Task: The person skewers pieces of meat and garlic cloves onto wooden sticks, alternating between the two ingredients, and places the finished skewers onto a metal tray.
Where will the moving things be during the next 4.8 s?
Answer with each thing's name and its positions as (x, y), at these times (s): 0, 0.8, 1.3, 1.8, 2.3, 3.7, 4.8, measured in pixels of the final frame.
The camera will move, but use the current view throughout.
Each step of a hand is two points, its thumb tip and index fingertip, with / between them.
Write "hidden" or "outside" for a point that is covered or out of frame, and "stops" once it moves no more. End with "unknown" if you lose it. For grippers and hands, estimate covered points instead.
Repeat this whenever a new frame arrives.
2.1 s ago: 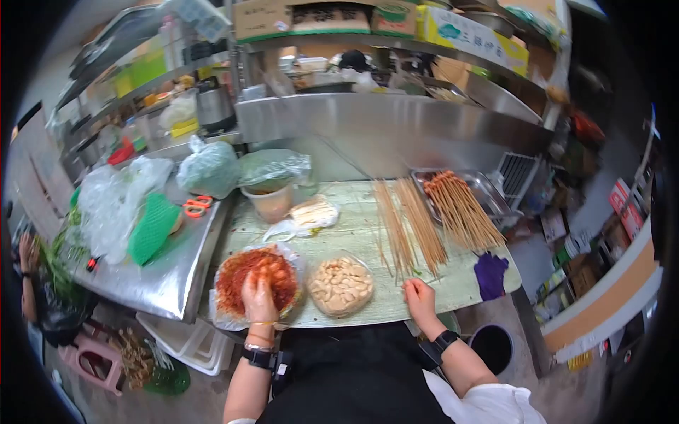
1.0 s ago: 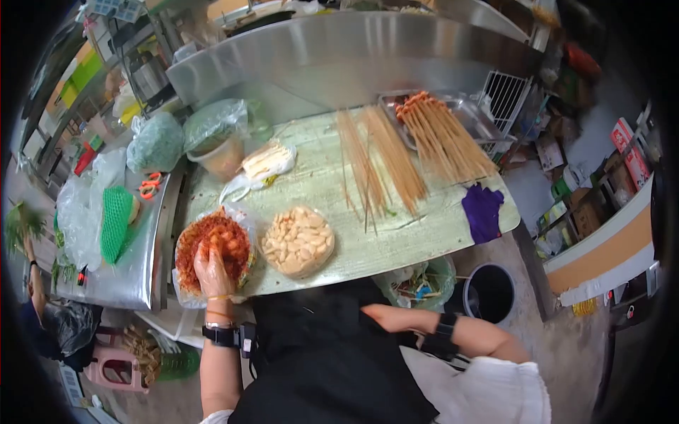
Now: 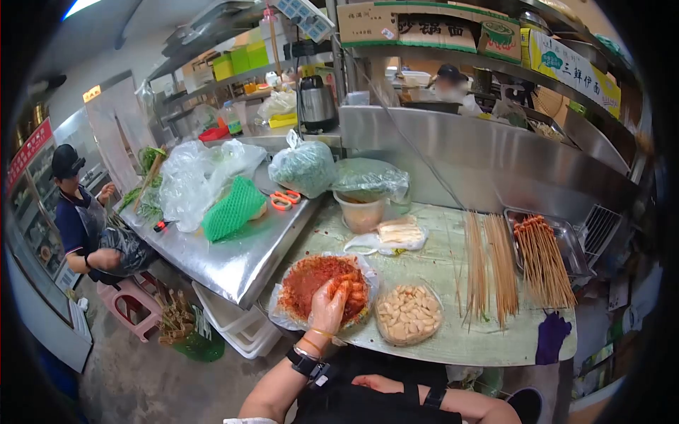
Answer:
pair of wooden skewers: hidden hidden hidden hidden (497, 248) (498, 289) (477, 276)
pile of bare wooden skewers: (490, 265) (490, 265) (492, 250) (498, 256) (491, 257) stops
left hand: (343, 287)/(350, 282) (351, 288)/(359, 283) (350, 295)/(358, 290) (359, 295)/(365, 292) (348, 290)/(355, 285) (320, 284)/(313, 282) (336, 278)/(340, 273)
right hand: (354, 393)/(346, 387) (494, 336)/(493, 340) (485, 275)/(488, 267) (496, 283)/(498, 288) (500, 276)/(501, 280) (504, 276)/(490, 282) (462, 267)/(450, 277)

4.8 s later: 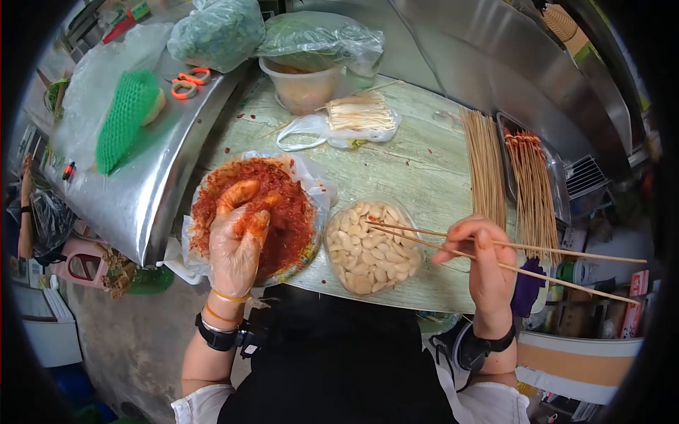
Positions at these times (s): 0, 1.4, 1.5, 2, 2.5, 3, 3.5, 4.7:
pair of wooden skewers: (504, 254) (475, 225) (440, 223) (426, 219) (445, 270) (394, 323) (379, 325) (335, 306)
piece of red marinated meat: (258, 217) (300, 242) (306, 245) (296, 242) (293, 234) (290, 231) (280, 226) (269, 224)
peeled garlic clove: hidden (355, 243) (322, 244) (294, 235) (289, 214) (280, 211) (270, 210) hidden
left hand: (260, 215)/(266, 202) (276, 233)/(293, 229) (282, 241)/(308, 233) (283, 239)/(302, 227) (271, 224)/(287, 206) (267, 222)/(279, 204) (257, 222)/(271, 205) (269, 234)/(267, 206)
right hand: (482, 230)/(456, 237) (491, 201)/(468, 215) (461, 197)/(439, 211) (440, 198)/(416, 210) (422, 253)/(393, 253) (351, 303)/(343, 286) (336, 306)/(328, 287) (302, 295)/(301, 282)

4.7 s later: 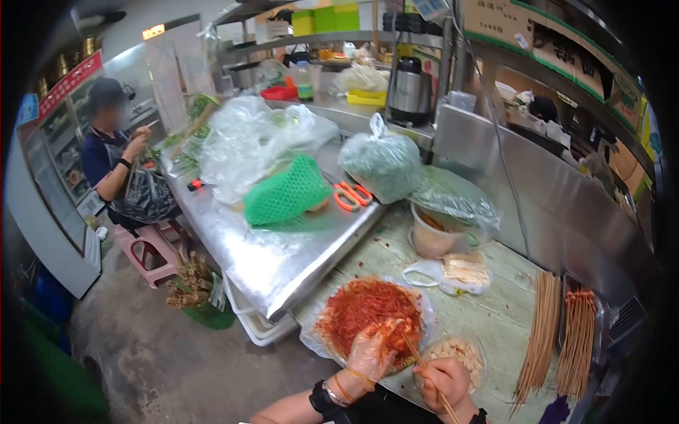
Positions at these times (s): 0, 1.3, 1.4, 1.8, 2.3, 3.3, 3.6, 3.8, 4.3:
pair of wooden skewers: (437, 390) (534, 347) (560, 351) (581, 338) hidden hidden hidden hidden hidden
pair of wooden skewers: hidden hidden hidden hidden hidden hidden (544, 345) (561, 329) (526, 362)
piece of red marinated meat: (398, 333) (502, 287) (543, 288) (585, 296) hidden hidden hidden hidden hidden
left hand: (396, 339)/(400, 321) (378, 322)/(382, 309) (388, 323)/(391, 309) (382, 325)/(384, 310) (385, 328)/(390, 314) (393, 329)/(397, 318) (389, 329)/(393, 317) (391, 329)/(396, 319) (348, 304)/(349, 290)
right hand: (421, 379)/(418, 373) (551, 375)/(548, 361) (568, 375)/(567, 361) (595, 333)/(593, 326) (566, 344)/(573, 335) (538, 339)/(541, 345) (548, 338)/(546, 344) (561, 328)/(555, 331) (494, 361)/(491, 359)

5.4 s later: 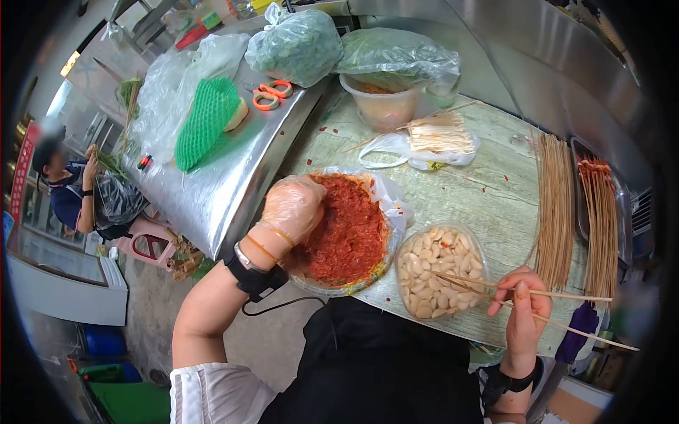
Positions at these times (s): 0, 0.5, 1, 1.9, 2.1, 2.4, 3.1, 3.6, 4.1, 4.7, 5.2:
pair of wooden skewers: (530, 303) (535, 309) (565, 310) (575, 287) (538, 258) (488, 220) (495, 330) (458, 354) (428, 348) stops
piece of red marinated meat: hidden (304, 217) (339, 229) (355, 241) (368, 245) (367, 253) (359, 240) (359, 238) (352, 239) stops
peeled garlic clove: hidden hidden hidden (467, 264) (426, 264) (377, 263) (357, 224) (359, 224) (354, 223) stops
left hand: (317, 204)/(312, 201) (306, 226)/(322, 217) (339, 229)/(347, 218) (352, 239)/(358, 231) (379, 266)/(381, 227) (374, 283)/(382, 245) (340, 235)/(353, 218) (346, 242)/(349, 222) (337, 236)/(346, 220) stops
right hand: (522, 282)/(505, 287) (523, 288)/(505, 292) (552, 281)/(530, 283) (568, 262)/(542, 273) (553, 233)/(528, 248) (492, 195)/(471, 217) (479, 303)/(455, 299) (407, 315)/(409, 308) (392, 322)/(392, 313) (391, 316)/(393, 308) (383, 307)/(383, 301)

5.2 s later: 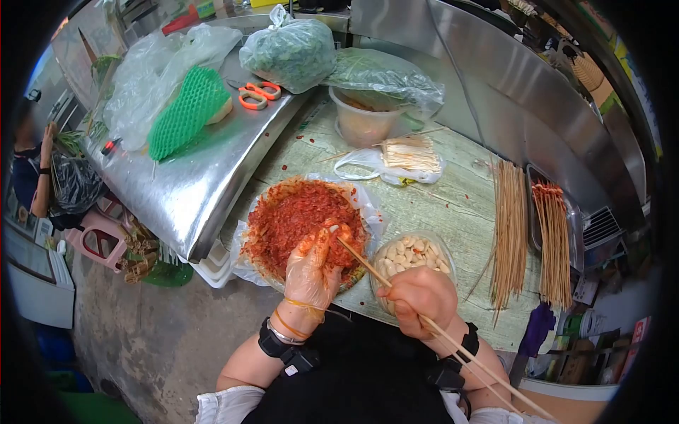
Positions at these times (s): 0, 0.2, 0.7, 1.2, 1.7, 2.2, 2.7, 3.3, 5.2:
pair of wooden skewers: (437, 332) (426, 331) (412, 328) (415, 311) (560, 237) hidden hidden hidden hidden
pair of wooden skewers: hidden hidden hidden hidden hidden hidden hidden (506, 242) (491, 286)
piece of red marinated meat: (335, 243) (336, 241) (324, 235) (328, 229) (552, 190) hidden hidden hidden hidden
left hand: (323, 238)/(329, 224) (324, 237)/(330, 224) (313, 232)/(316, 218) (317, 234)/(315, 223) (312, 233)/(306, 213) (320, 233)/(319, 215) (321, 234)/(321, 218) (278, 224)/(277, 203) (299, 226)/(289, 224)
right hand: (389, 298)/(389, 292) (378, 300)/(382, 294) (371, 289)/(366, 282) (383, 288)/(382, 275) (571, 227)/(566, 217) (513, 233)/(515, 235) (519, 236)/(517, 242) (476, 254)/(472, 254) (475, 268)/(457, 281)

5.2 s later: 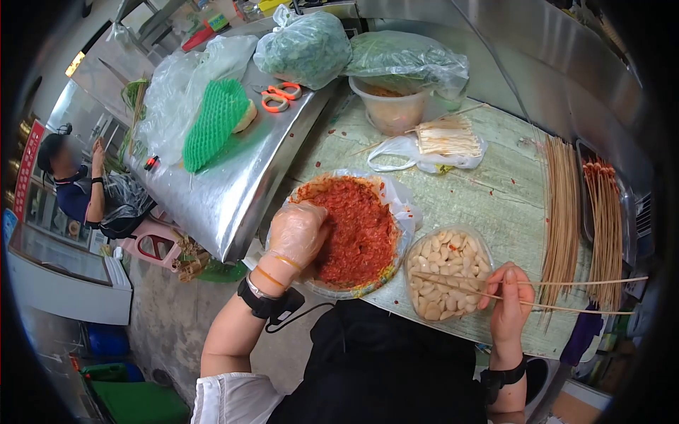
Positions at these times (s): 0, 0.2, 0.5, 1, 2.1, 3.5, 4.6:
pair of wooden skewers: (528, 293) (529, 292) (531, 295) (532, 296) (562, 302) (586, 295) (501, 308)
piece of red marinated meat: hidden hidden hidden (337, 217) (339, 218) (369, 242) (372, 254)
left hand: (327, 225)/(317, 223) (322, 212)/(318, 213) (312, 194)/(320, 199) (335, 230)/(331, 224) (339, 218)/(348, 210) (360, 240)/(369, 235) (349, 243)/(372, 234)
right hand: (512, 271)/(491, 284) (511, 271)/(492, 284) (509, 272)/(491, 285) (509, 273)/(490, 286) (536, 274)/(513, 288) (550, 255)/(528, 261) (492, 284)/(468, 282)

